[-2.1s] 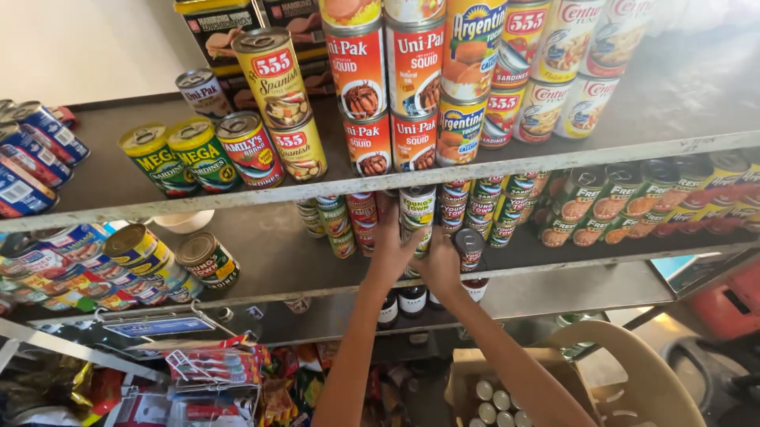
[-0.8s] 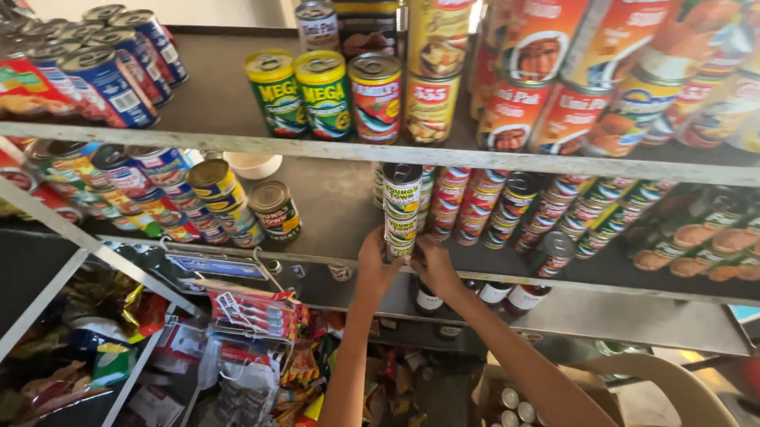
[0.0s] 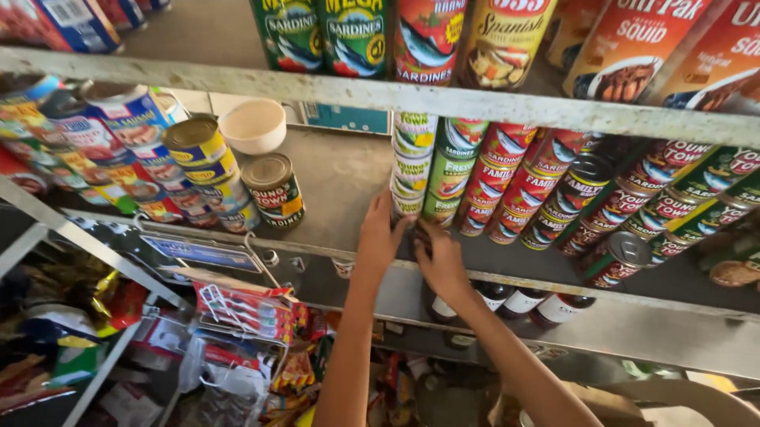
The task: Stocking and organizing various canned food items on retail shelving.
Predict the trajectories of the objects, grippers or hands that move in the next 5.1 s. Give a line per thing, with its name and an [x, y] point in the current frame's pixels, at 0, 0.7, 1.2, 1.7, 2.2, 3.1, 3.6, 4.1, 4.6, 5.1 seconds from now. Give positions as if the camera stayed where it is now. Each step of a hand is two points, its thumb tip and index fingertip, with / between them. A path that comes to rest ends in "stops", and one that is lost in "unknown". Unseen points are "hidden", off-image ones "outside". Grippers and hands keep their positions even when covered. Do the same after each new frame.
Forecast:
stack of white Young's Town cans: [412, 166] [407, 196] stops
left hand: [413, 216]/[395, 189] [412, 222]/[382, 192] [631, 264]/[645, 232] outside outside unknown
right hand: [418, 241]/[419, 216] [424, 250]/[420, 232] [733, 235]/[724, 242] unknown

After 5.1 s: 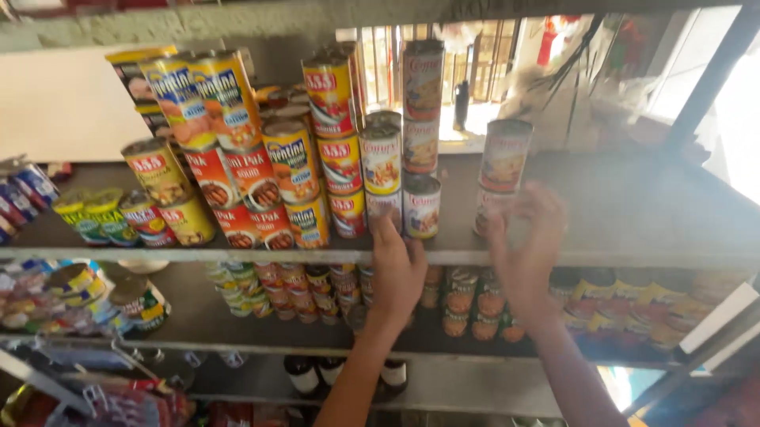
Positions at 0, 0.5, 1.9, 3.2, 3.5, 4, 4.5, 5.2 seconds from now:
Century Tuna can: [494, 213] [494, 213] [500, 211] [698, 208] [749, 211] outside outside hidden
Century Tuna can: [506, 155] [506, 155] [502, 158] [707, 161] outside outside outside hidden
Century Tuna can: [422, 208] [442, 180] [513, 89] [743, 88] outside outside outside hidden
left hand: [413, 238]/[395, 213] [417, 237]/[418, 193] [515, 171]/[498, 147] [687, 214]/[665, 186] [743, 219]/[718, 187] outside outside [518, 189]/[512, 179]
right hand: [488, 213]/[532, 181] [432, 202]/[460, 175] [508, 115]/[532, 108] [703, 155]/[747, 119] [759, 163]/outside outside outside [553, 194]/[553, 178]

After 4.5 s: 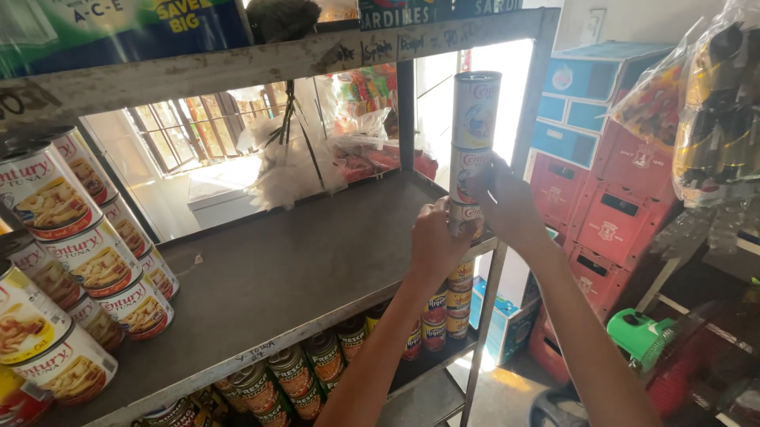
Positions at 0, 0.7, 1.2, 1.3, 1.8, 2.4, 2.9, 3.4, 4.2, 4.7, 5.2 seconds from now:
Century Tuna can: [467, 218] hidden hidden hidden hidden hidden hidden hidden [437, 243] stops
Century Tuna can: [470, 176] hidden hidden hidden hidden hidden hidden hidden [437, 190] stops
Century Tuna can: [476, 110] hidden hidden hidden hidden hidden hidden hidden [437, 115] stops
Century Tuna can: [45, 193] [45, 193] [45, 193] [18, 167] [22, 196] [209, 322] [65, 416] [65, 416] [192, 366] [211, 356] [216, 340]
Century Tuna can: [97, 260] [97, 260] [97, 260] [97, 260] [97, 260] [97, 260] [97, 260] [72, 257] [222, 261] [217, 264] [212, 257]
left hand: [480, 221]/[456, 200] [146, 329]/[145, 313] outside [40, 371]/[9, 340] [63, 342]/outside [145, 362]/[145, 346] [65, 380]/[13, 359] outside [226, 334]/[218, 304] [212, 336]/[203, 300] [216, 340]/[193, 311]
right hand: [474, 181]/[481, 157] [216, 304]/[215, 280] outside outside outside [201, 369]/[227, 322] [64, 298]/[59, 255] outside/[49, 265] [203, 293]/[213, 259] [210, 313]/[211, 280] [212, 305]/[224, 281]

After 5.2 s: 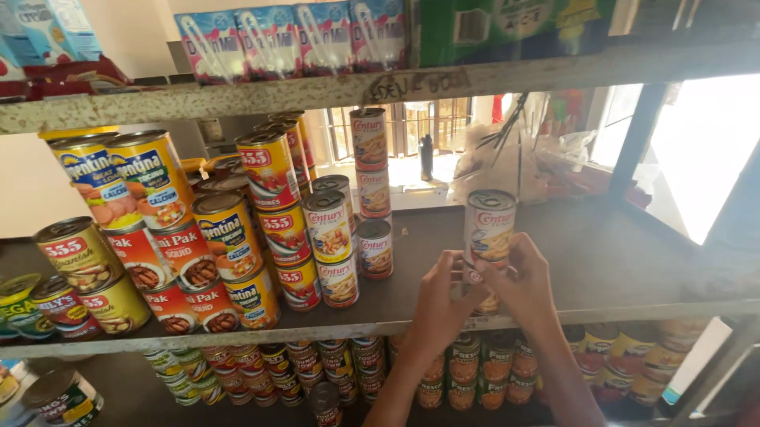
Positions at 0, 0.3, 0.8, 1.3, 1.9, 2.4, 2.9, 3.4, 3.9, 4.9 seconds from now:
Century Tuna can: [732, 273] [732, 273] [732, 273] [732, 273] [732, 273] [732, 273] [732, 273] [725, 270] [722, 264] [697, 234]
Century Tuna can: outside outside outside outside outside outside outside outside [756, 213] [722, 191]
Century Tuna can: outside outside outside outside outside outside outside outside outside [737, 138]
Century Tuna can: [483, 288] [482, 286] [482, 286] [482, 286] [482, 286] [485, 285] [576, 273] [623, 251] [626, 233] [631, 217]
Century Tuna can: [490, 227] [486, 231] [486, 231] [486, 231] [491, 238] [487, 229] [587, 218] [635, 203] [634, 190] [635, 177]
Century Tuna can: [375, 249] [375, 249] [387, 242] [495, 155] [494, 165] [488, 159] [597, 151] [648, 142] [644, 138] [643, 134]
left hand: [492, 287]/[472, 261] [406, 262]/[394, 241] [384, 285]/[394, 247] [489, 218]/[449, 174] [497, 237]/[483, 212] [501, 280]/[483, 251] [591, 268]/[572, 237] [635, 245]/[621, 222] [635, 208]/[619, 203] [623, 217]/[619, 194]
right hand: [480, 262]/[491, 247] [457, 303]/[464, 292] [386, 258]/[392, 233] [488, 152]/[502, 113] [481, 165]/[507, 132] [497, 255]/[503, 217] [592, 261]/[606, 216] [703, 268]/[745, 255] [686, 271]/[734, 255] [661, 239]/[713, 226]

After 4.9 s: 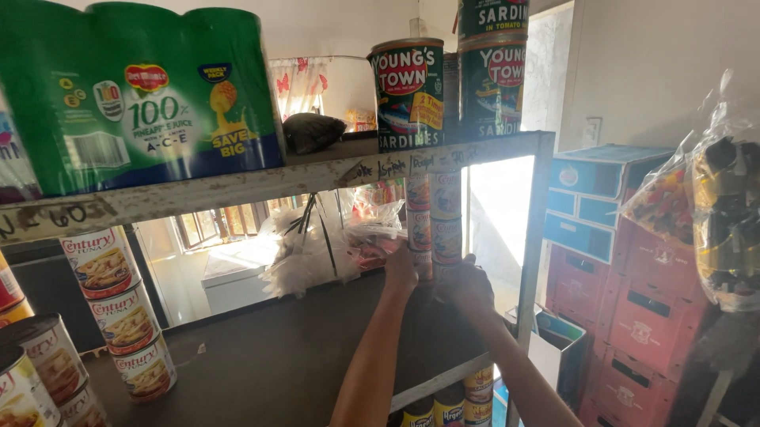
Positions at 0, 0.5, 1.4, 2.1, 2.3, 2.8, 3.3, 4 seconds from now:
Century Tuna can: [446, 280] [442, 272] [349, 307] stops
Century Tuna can: [446, 241] [443, 234] [338, 260] stops
Century Tuna can: [445, 196] [442, 189] [340, 202] stops
Century Tuna can: [422, 266] [422, 264] [337, 291] stops
Century Tuna can: [419, 229] [421, 228] [330, 247] stops
Century Tuna can: [418, 191] [419, 188] [333, 197] stops
Century Tuna can: [100, 262] [100, 262] [100, 262] [100, 262] [89, 262] [159, 337] outside outside
Century Tuna can: [125, 320] [125, 320] [125, 320] [125, 320] [125, 320] [125, 320] [125, 320] [146, 352]
left hand: [418, 266]/[410, 246] [417, 262]/[411, 248] [258, 384]/[249, 378] [78, 389]/[18, 353] [100, 382]/[7, 355] [74, 394]/[76, 369] [34, 397]/[91, 386] outside/[82, 406]
right hand: [433, 287]/[468, 265] [433, 279]/[459, 257] [279, 356]/[295, 324] [44, 290]/[94, 247] [17, 287]/[80, 246] [119, 365]/[174, 317] [134, 355]/[147, 352] [79, 411]/[108, 375]

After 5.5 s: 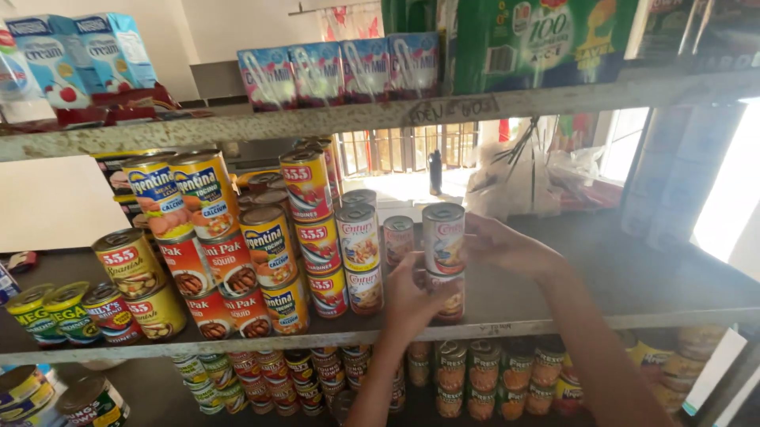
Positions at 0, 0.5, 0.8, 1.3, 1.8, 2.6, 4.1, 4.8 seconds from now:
Century Tuna can: [446, 297] [460, 310] [460, 310] [460, 310] [455, 312] [672, 280] outside hidden
Century Tuna can: [444, 238] [461, 251] [457, 243] [450, 256] [451, 258] [670, 233] outside hidden
Century Tuna can: [399, 238] [399, 238] [436, 226] hidden [504, 218] outside outside hidden
left hand: [462, 286]/[441, 259] [477, 278]/[447, 244] [474, 267]/[443, 240] [460, 242]/[444, 223] [460, 299]/[445, 277] [660, 282]/[649, 262] [710, 276]/[687, 237] [359, 300]/[335, 276]
right hand: [461, 254]/[442, 229] [434, 245]/[421, 229] [453, 208]/[443, 206] [461, 173]/[459, 153] [458, 248]/[451, 226] [667, 268]/[676, 230] [718, 272]/outside [346, 262]/[367, 233]

